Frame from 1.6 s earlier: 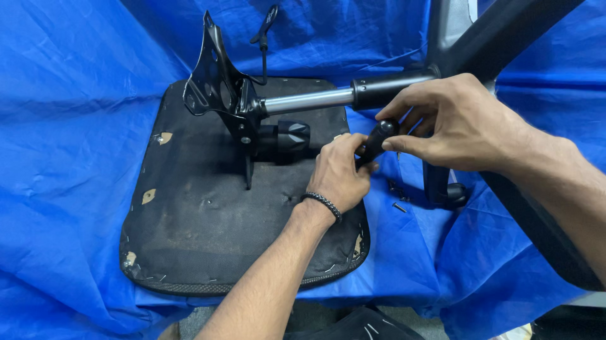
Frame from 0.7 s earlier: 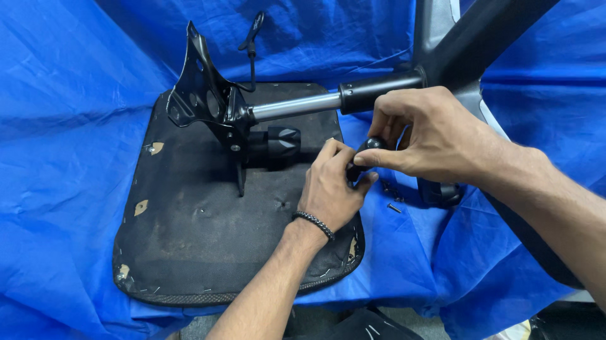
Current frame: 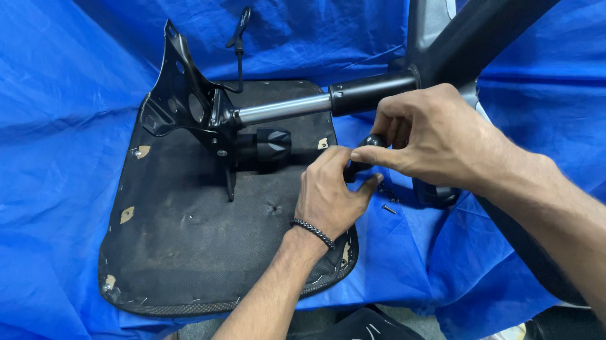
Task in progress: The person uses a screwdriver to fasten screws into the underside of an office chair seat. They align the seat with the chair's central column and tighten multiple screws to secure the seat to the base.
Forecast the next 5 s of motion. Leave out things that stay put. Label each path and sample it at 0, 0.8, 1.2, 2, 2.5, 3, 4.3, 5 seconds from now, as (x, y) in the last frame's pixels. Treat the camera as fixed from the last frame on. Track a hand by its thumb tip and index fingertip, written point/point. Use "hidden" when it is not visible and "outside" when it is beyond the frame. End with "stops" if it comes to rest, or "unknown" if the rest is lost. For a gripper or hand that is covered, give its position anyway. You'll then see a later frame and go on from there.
left hand: (375, 180)/(357, 162) (374, 178)/(361, 161) (371, 175)/(357, 154) (366, 180)/(355, 151) (360, 170)/(356, 153) (364, 174)/(358, 151) (360, 174)/(358, 155) (368, 178)/(359, 161)
right hand: (357, 159)/(379, 139) (367, 165)/(395, 148) (383, 166)/(375, 139) (375, 164)/(365, 134) (379, 159)/(368, 127) (364, 156)/(394, 136) (372, 158)/(378, 119) (382, 173)/(368, 140)

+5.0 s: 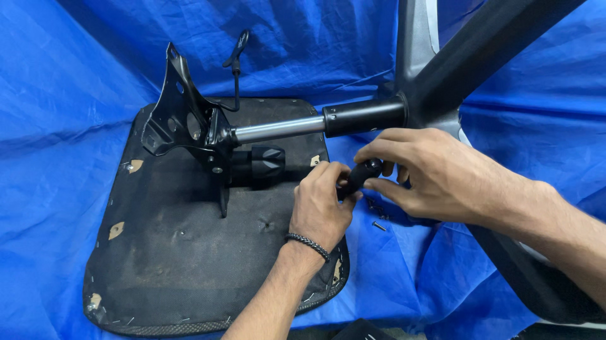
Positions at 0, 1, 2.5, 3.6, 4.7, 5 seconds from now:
black-handled screwdriver: (354, 180) (360, 175) (358, 185) (356, 187) (342, 199) (339, 202)
left hand: (359, 194)/(350, 177) (353, 194)/(359, 167) (355, 208)/(352, 181) (350, 213)/(347, 190) (323, 216)/(326, 208) (323, 215)/(322, 208)
right hand: (372, 192)/(359, 158) (364, 181)/(386, 158) (361, 180)/(398, 169) (357, 180)/(365, 169) (342, 196)/(369, 184) (351, 201)/(361, 191)

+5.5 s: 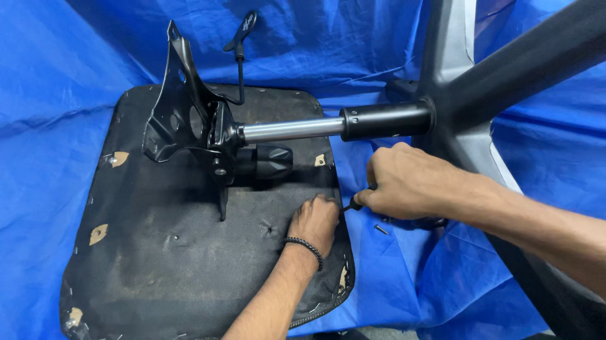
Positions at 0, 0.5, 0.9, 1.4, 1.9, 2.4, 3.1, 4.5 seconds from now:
right hand: (362, 201)/(383, 193) (372, 216)/(382, 213) (355, 207)/(380, 197) (375, 214)/(385, 210) (359, 218)/(361, 178) (359, 208)/(381, 205) (366, 214)/(383, 201) (363, 222)/(389, 201)

